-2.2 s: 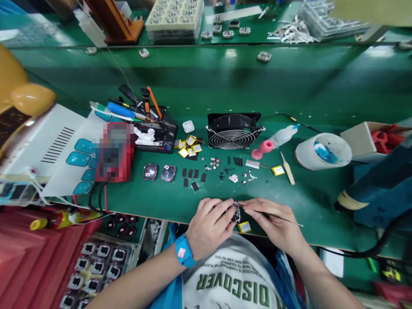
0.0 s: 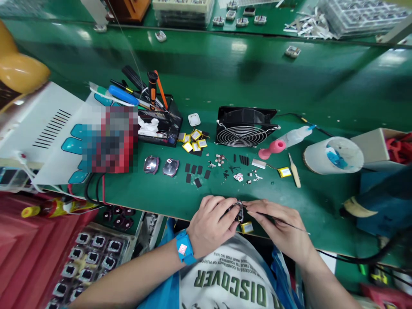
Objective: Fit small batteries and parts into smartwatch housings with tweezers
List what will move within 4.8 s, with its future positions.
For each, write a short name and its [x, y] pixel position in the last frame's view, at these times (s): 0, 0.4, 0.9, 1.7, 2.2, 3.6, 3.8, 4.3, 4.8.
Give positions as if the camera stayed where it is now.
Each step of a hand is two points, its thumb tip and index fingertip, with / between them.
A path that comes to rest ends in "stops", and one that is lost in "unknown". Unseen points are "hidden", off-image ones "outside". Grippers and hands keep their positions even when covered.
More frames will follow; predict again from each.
black tweezers: [276, 219] [277, 219] [276, 218] [279, 216] [273, 215] [298, 207] stops
smartwatch housing: [238, 212] [238, 212] [237, 212] [234, 210] [231, 206] [232, 209] [232, 210] [233, 211] [236, 210]
yellow-edged silver battery: [247, 227] [247, 227] [247, 227] [247, 227] [247, 227] [241, 200] [241, 203] [243, 206] [241, 201]
left hand: [234, 215]/[239, 208] [235, 215]/[240, 210] [234, 217]/[239, 208] [230, 214]/[238, 208] [220, 209]/[234, 208] [226, 212]/[231, 217] [225, 213]/[233, 216] [225, 209]/[234, 209] [227, 210]/[234, 218]
right hand: [250, 210]/[243, 216] [250, 209]/[242, 216] [249, 210]/[242, 216] [253, 209]/[248, 216] [267, 216]/[251, 218] [241, 199]/[238, 205] [239, 201]/[235, 208] [240, 206]/[239, 212] [236, 197]/[235, 204]

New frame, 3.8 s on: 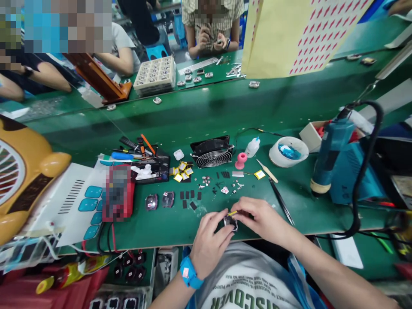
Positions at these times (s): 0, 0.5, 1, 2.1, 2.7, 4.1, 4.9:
smartwatch housing: [230, 222] [231, 223] [232, 221] [231, 220] [231, 221] [233, 223] [238, 231]
yellow-edged silver battery: [233, 213] [235, 215] [233, 211] [233, 211] [234, 211] [234, 219] [240, 230]
left hand: [226, 227]/[233, 228] [225, 223]/[231, 221] [224, 223]/[232, 229] [226, 232]/[240, 229] [221, 235]/[237, 229] [233, 228]/[234, 215] [240, 232]/[234, 225]
right hand: [231, 212]/[229, 219] [233, 216]/[233, 221] [230, 209]/[230, 215] [231, 211]/[230, 217] [232, 210]/[231, 217] [237, 219]/[229, 219] [239, 233]/[241, 227]

